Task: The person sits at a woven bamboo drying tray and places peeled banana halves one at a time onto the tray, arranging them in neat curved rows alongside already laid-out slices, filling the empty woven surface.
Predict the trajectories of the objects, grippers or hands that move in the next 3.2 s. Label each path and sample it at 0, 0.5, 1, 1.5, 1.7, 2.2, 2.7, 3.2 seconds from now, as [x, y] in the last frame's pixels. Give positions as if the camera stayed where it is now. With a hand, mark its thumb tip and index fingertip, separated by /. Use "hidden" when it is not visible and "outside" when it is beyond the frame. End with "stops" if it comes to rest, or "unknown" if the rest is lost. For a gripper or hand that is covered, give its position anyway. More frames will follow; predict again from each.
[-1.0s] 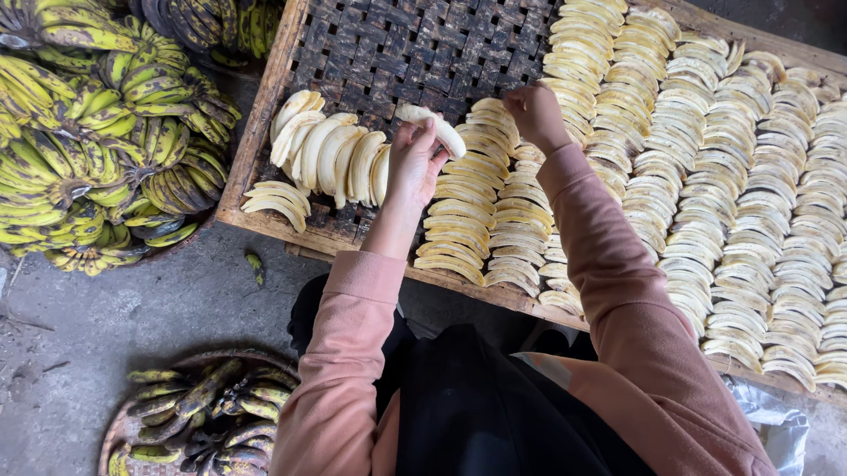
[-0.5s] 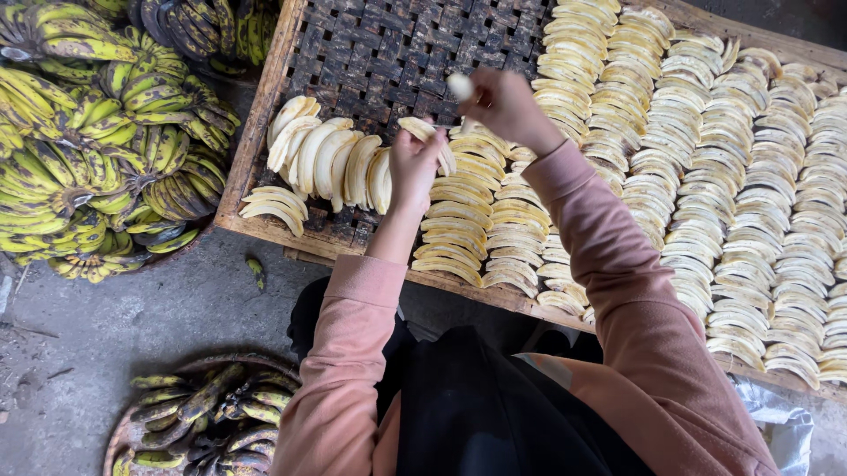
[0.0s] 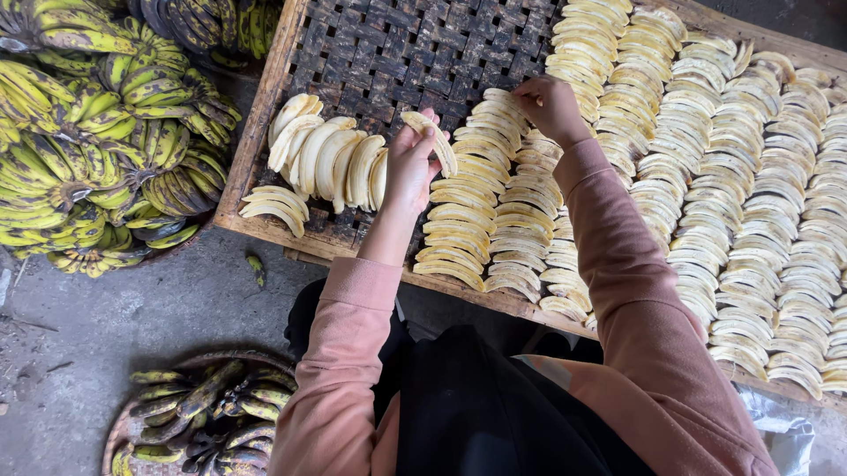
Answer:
small stack of peeled banana slices: [434, 135] [446, 139] [442, 125] [454, 122] [451, 120] [443, 113] [447, 103] [444, 105]
left hand: [430, 128]/[430, 111] [451, 139]/[414, 97] [450, 140]/[415, 82] [463, 139]/[417, 70] [451, 140]/[410, 74] [446, 134]/[411, 79] stops
right hand: [507, 89]/[505, 83] [460, 135]/[449, 125] [454, 134]/[454, 133] [457, 139]/[454, 138] [466, 131]/[469, 130] [466, 115]/[466, 116] [462, 111]/[463, 107] [460, 102]/[461, 101]

